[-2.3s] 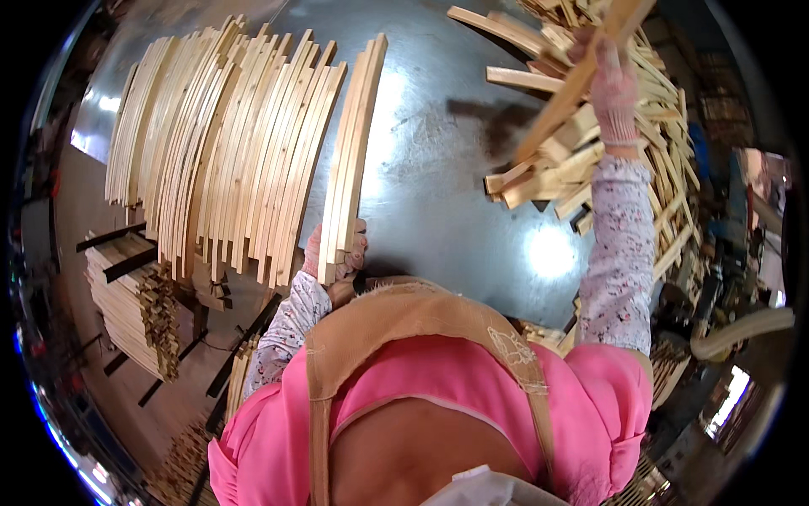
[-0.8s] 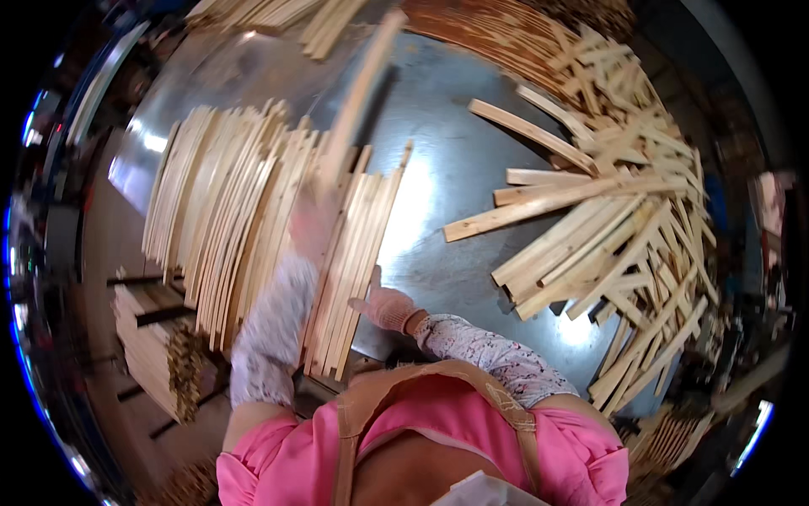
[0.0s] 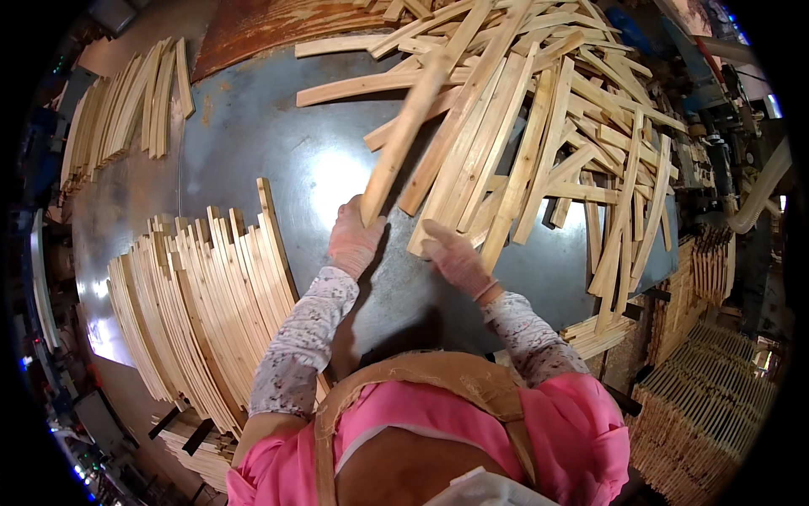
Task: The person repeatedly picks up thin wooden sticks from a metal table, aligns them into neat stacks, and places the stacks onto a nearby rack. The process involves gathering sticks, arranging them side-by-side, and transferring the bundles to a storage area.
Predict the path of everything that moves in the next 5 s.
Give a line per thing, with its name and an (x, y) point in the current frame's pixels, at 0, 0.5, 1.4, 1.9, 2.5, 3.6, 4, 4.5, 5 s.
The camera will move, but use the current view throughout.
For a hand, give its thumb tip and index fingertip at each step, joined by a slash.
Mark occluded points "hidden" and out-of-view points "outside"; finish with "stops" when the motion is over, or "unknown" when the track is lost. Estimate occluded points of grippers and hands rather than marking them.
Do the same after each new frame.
reddish wooden slat: (407, 133) (410, 72) (248, 223) (270, 328) (202, 326) stops
thin pale wooden stick: (498, 137) (460, 114) (300, 271) (307, 306) (307, 306) hidden hidden hidden hidden
pair of wooden slats: (465, 152) (465, 152) (465, 152) (465, 152) (418, 187) (286, 245) (297, 290) stops
long wooden slat: (373, 83) (373, 83) (373, 83) (373, 83) (373, 83) (373, 83) (373, 83) (301, 150) (299, 255)
tan wooden slat: (411, 120) (411, 120) (411, 120) (411, 120) (411, 120) (411, 120) (411, 120) (405, 171) (419, 263)
left hand: (383, 212)/(362, 189) (411, 126)/(392, 123) (298, 331)/(287, 319) (261, 351)/(252, 355) (279, 332)/(258, 317) (291, 309)/(270, 293) (226, 353)/(200, 341) (222, 369)/(193, 358) (221, 370)/(192, 359)
right hand: (426, 245)/(427, 226) (446, 170)/(476, 146) (326, 341)/(325, 323) (334, 268)/(335, 229) (423, 207)/(428, 193) (305, 266)/(307, 251) (375, 28)/(373, 21) (344, 207)/(344, 185) (320, 73)/(346, 43)

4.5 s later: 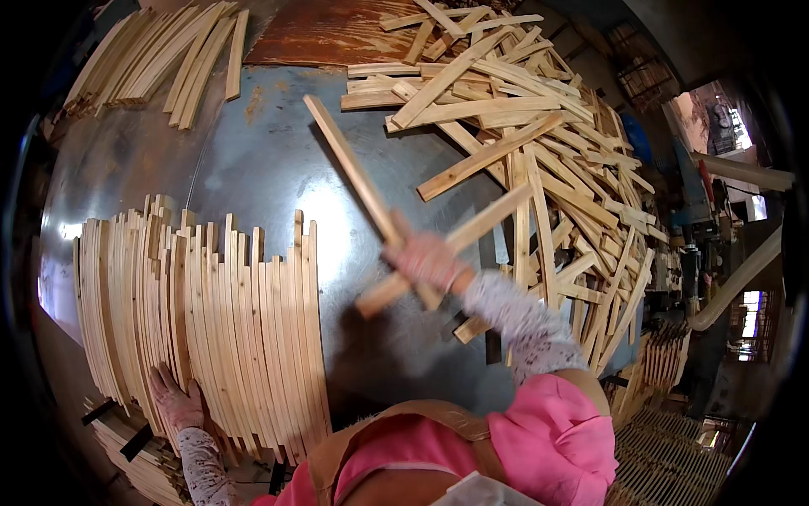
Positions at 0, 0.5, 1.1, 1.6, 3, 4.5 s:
long wooden slat: (369, 196) (318, 296) (318, 296) hidden hidden hidden
tan wooden slat: (449, 247) (439, 334) (439, 334) (442, 304) (430, 256) (333, 327)
pale wooden slat: (449, 78) (449, 78) (617, 255) (574, 428) (558, 428) hidden
left hand: (188, 385)/(158, 363) (186, 386)/(156, 365) (216, 362)/(186, 332) (465, 288)/(452, 263) (439, 390)/(418, 358) (456, 306)/(440, 277)
right hand: (385, 265)/(387, 242) (400, 121)/(433, 102) (572, 308)/(579, 304) (558, 431)/(554, 429) (525, 440)/(529, 439) (508, 405)/(517, 384)

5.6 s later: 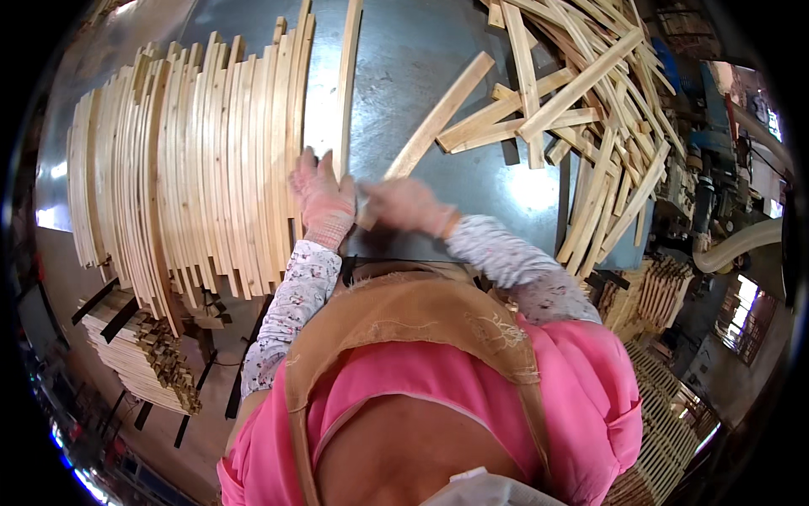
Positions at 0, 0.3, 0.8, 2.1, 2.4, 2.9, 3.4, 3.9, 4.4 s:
pale curved wooden slat: (346, 95) (333, 109) (331, 124) (320, 95) (315, 98) hidden hidden hidden hidden
tan curved wooden slat: (426, 133) (433, 132) (404, 142) outside outside hidden hidden hidden hidden
pale wooden slat: (579, 83) (586, 86) (521, 50) (426, 35) (426, 35) (336, 73) (325, 116) hidden hidden
knotty wooden slat: (525, 82) (525, 82) (525, 82) (525, 82) (525, 82) (407, 15) (386, 111) (354, 132) hidden
wide batch of aligned wooden sticks: (230, 164) (230, 164) (230, 164) (230, 164) (230, 164) (230, 164) (230, 164) (238, 177) (289, 163)
left hand: (342, 178)/(320, 148) (359, 192)/(343, 159) (363, 201)/(387, 204) (237, 60)/(231, 55) outside (346, 184)/(332, 146) (373, 192)/(372, 166) (231, 234)/(208, 232) (255, 262)/(252, 271)
right hand: (369, 209)/(366, 193) (557, 99)/(582, 112) (506, 102)/(533, 81) (313, 189)/(333, 149) (342, 155)/(346, 127) (430, 29)/(421, 6) (365, 93)/(392, 74) (319, 107)/(359, 78) (366, 84)/(389, 65)

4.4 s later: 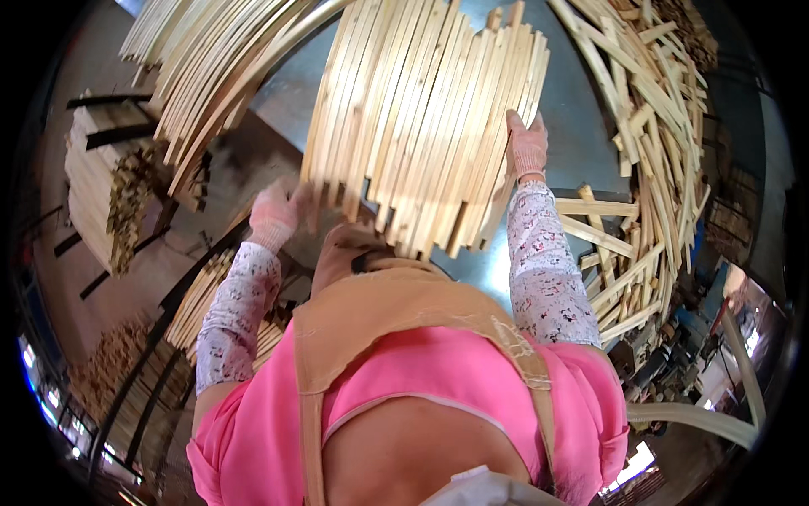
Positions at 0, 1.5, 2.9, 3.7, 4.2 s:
wide batch of aligned wooden sticks: (423, 126) (452, 95) (412, 168) (428, 168) (408, 172)
left hand: (309, 182)/(293, 187) (376, 49)/(368, 38) (316, 96)/(332, 65) (349, 96)/(325, 53) (347, 254)/(338, 251)
right hand: (508, 113)/(528, 111) (529, 114)/(540, 99) (518, 205)/(529, 188) (487, 192)/(520, 188) (485, 189)/(521, 183)

